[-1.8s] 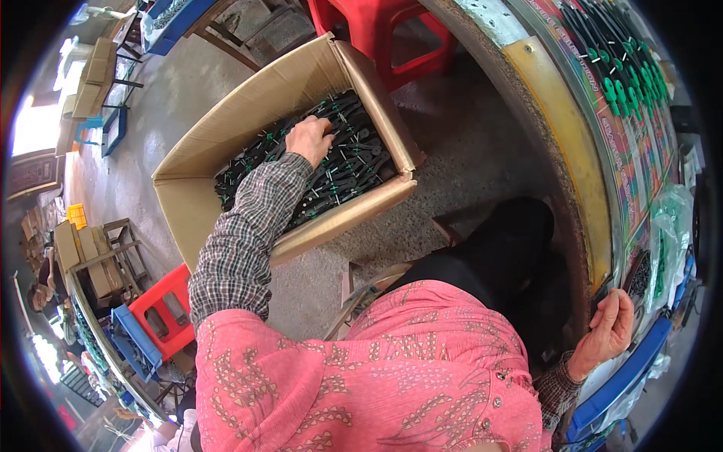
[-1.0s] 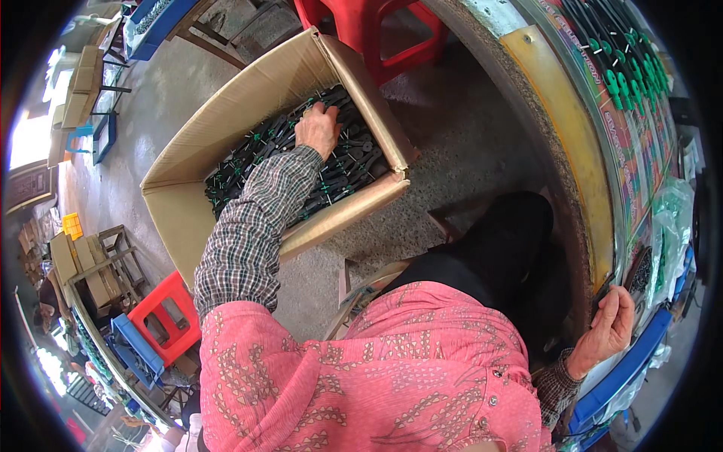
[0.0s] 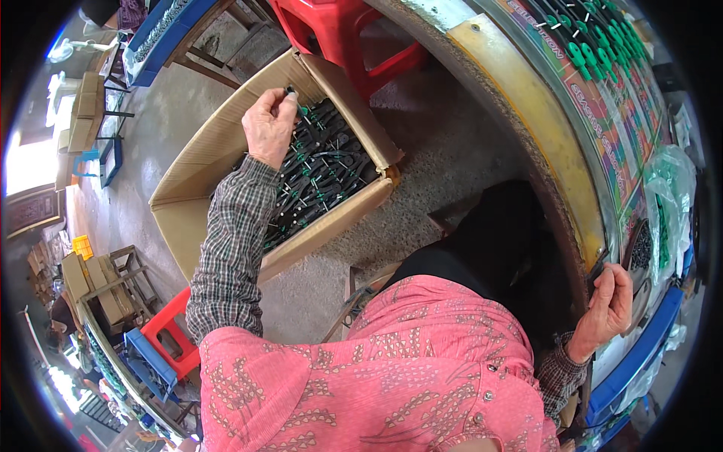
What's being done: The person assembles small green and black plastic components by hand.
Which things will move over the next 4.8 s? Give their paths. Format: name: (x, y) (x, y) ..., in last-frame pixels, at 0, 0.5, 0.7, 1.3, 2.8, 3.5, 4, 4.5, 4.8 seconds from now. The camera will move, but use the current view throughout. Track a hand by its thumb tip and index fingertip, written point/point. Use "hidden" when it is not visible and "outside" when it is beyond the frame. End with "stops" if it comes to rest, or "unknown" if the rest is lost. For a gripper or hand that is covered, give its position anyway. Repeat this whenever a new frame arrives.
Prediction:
black plastic assembly with metal pin: (290, 93) (473, 188) (543, 249) (582, 314) (579, 336) (571, 349) (570, 361) (567, 359) (563, 360)
small flat black plastic piece: (598, 266) (594, 273) (570, 304) hidden hidden hidden hidden hidden hidden
left hand: (293, 96)/(292, 96) (473, 153)/(487, 157) (558, 228)/(561, 216) (600, 300)/(595, 295) (596, 327)/(591, 320) (587, 341)/(586, 331) (578, 350)/(580, 340) stops
right hand: (608, 273)/(608, 267) (596, 281)/(599, 277) (575, 296)/(587, 285) (576, 327)/(590, 319) (617, 321)/(629, 316) (610, 344)/(616, 343) (597, 352)/(601, 349) (594, 347)/(597, 344) (589, 343)/(593, 341)

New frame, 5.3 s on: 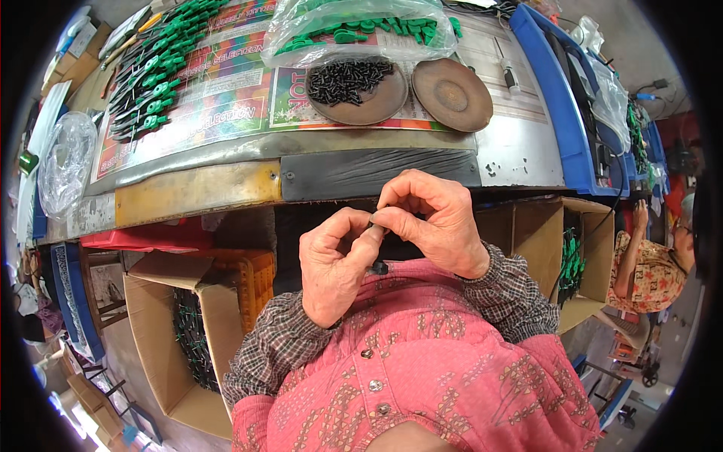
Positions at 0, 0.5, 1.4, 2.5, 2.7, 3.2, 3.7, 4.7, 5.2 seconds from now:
black plastic assembly with metal pin: (376, 260) (364, 240) (361, 239) (360, 242) (356, 240) (368, 253) (369, 255) (373, 251) (366, 258)
left hand: (374, 231)/(379, 232) (360, 217)/(368, 219) (356, 218)/(362, 209) (354, 222)/(356, 218) (351, 224)/(357, 214) (370, 232)/(369, 227) (375, 239)/(376, 226) (373, 239)/(369, 227) (368, 233)/(375, 229)
right hand: (378, 216)/(383, 208) (370, 261)/(372, 233) (369, 230)/(370, 226) (367, 237)/(372, 225) (365, 251)/(369, 227) (363, 211)/(362, 193) (377, 203)/(383, 200) (369, 216)/(380, 209) (371, 218)/(378, 213)

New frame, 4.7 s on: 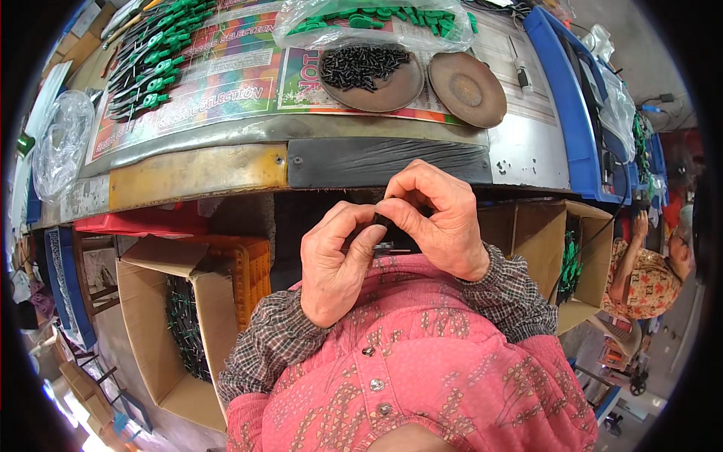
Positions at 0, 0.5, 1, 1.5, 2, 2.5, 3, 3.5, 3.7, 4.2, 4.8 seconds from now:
black plastic assembly with metal pin: (382, 244) (374, 250) (363, 244) (367, 235) (368, 236) (368, 237) (372, 240) (371, 243) (369, 235) (358, 227) (349, 228)
left hand: (381, 231)/(378, 218) (377, 225)/(384, 221) (364, 216)/(376, 214) (361, 216)/(373, 206) (359, 215)/(367, 203) (364, 219)/(370, 211) (374, 223)/(373, 220) (375, 224)/(375, 216) (372, 213)/(371, 211) (359, 213)/(361, 207) (347, 213)/(350, 207)
right hand: (380, 207)/(392, 200) (382, 210)/(389, 204) (380, 250)/(388, 215) (375, 230)/(376, 220) (374, 223)/(373, 223) (386, 207)/(380, 198) (383, 209)/(377, 207) (378, 200)/(379, 198) (376, 189)/(377, 189) (378, 24)/(378, 20) (375, 18)/(376, 8)

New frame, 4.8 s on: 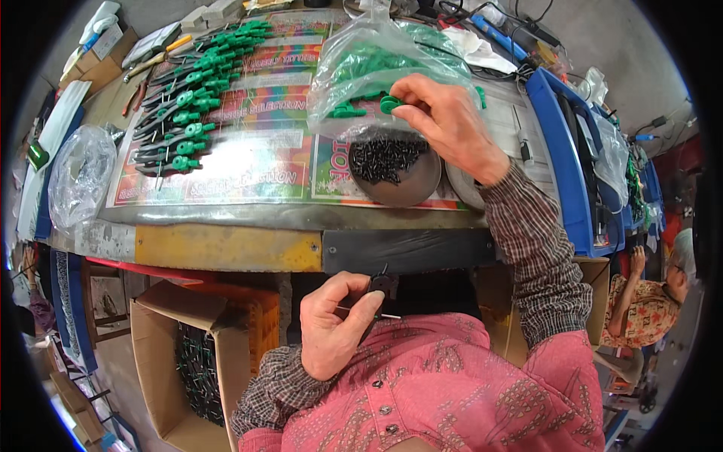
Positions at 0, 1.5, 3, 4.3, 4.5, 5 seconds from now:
black plastic assembly with metal pin: (375, 307) (397, 332) (403, 334) (399, 339) stops
green plastic connector: (391, 105) (428, 290) (432, 300) (421, 305) stops
left hand: (374, 295)/(376, 289) (402, 319)/(406, 311) (411, 325)/(412, 318) (412, 320)/(409, 317) stops
right hand: (400, 110)/(402, 98) (434, 286)/(426, 273) (442, 290)/(431, 285) (428, 290)/(419, 290) (420, 290)/(413, 291) (420, 290)/(415, 291)

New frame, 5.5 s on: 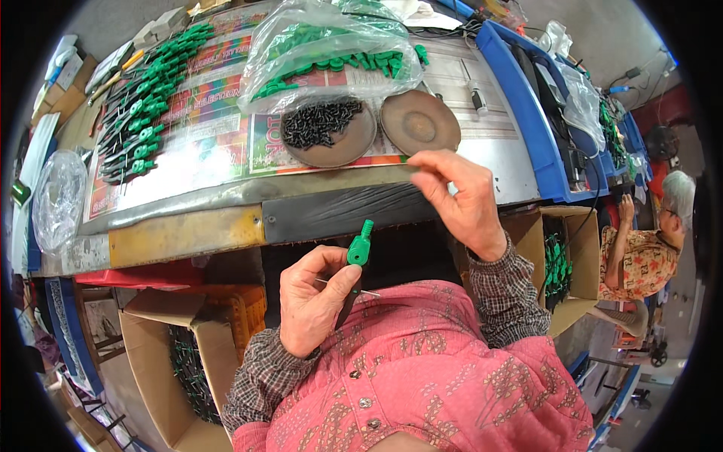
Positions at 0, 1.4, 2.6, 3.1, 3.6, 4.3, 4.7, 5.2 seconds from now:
black plastic assembly with metal pin: (351, 294) (310, 290) (324, 288) (309, 289) (313, 288) (141, 232) (112, 204) (105, 208)
green plastic connector: (360, 246) (313, 245) (322, 240) (319, 239) (317, 239) (147, 209) (127, 191) (121, 196)
left hand: (356, 271)/(356, 262) (318, 267)/(320, 263) (331, 262)/(331, 258) (330, 259)/(326, 250) (330, 260)/(324, 252) (181, 221)/(167, 201) (144, 197)/(138, 178) (134, 196)/(134, 174)
right hand: (415, 180)/(416, 164) (343, 174)/(336, 136) (339, 255)/(338, 243) (335, 248)/(334, 225) (327, 251)/(325, 245) (386, 333)/(374, 317) outside outside

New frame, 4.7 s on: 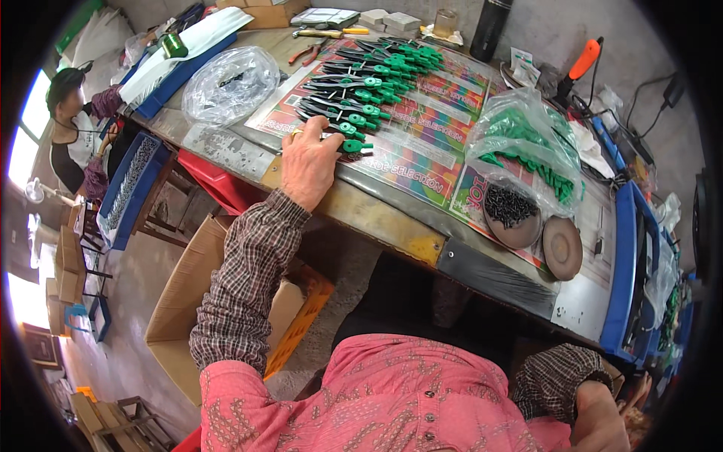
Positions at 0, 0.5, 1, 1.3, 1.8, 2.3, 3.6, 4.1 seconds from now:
black plastic assembly with metal pin: (325, 141) (314, 138) (309, 134) (309, 134) (309, 134) (309, 134) hidden hidden
clear plastic bag of black parts: (230, 86) (230, 86) (230, 86) (230, 86) (239, 72) (233, 37) (664, 203) (649, 202)
left hand: (334, 155)/(340, 137) (324, 146)/(338, 131) (246, 107)/(248, 93) (229, 87)/(221, 67) (209, 80)/(211, 84) (246, 6)/outside (680, 155)/(685, 149) (668, 169)/(666, 164)
right hand: outside outside outside (515, 411)/(545, 392) (467, 295)/(479, 269) (494, 280)/(504, 259) unknown

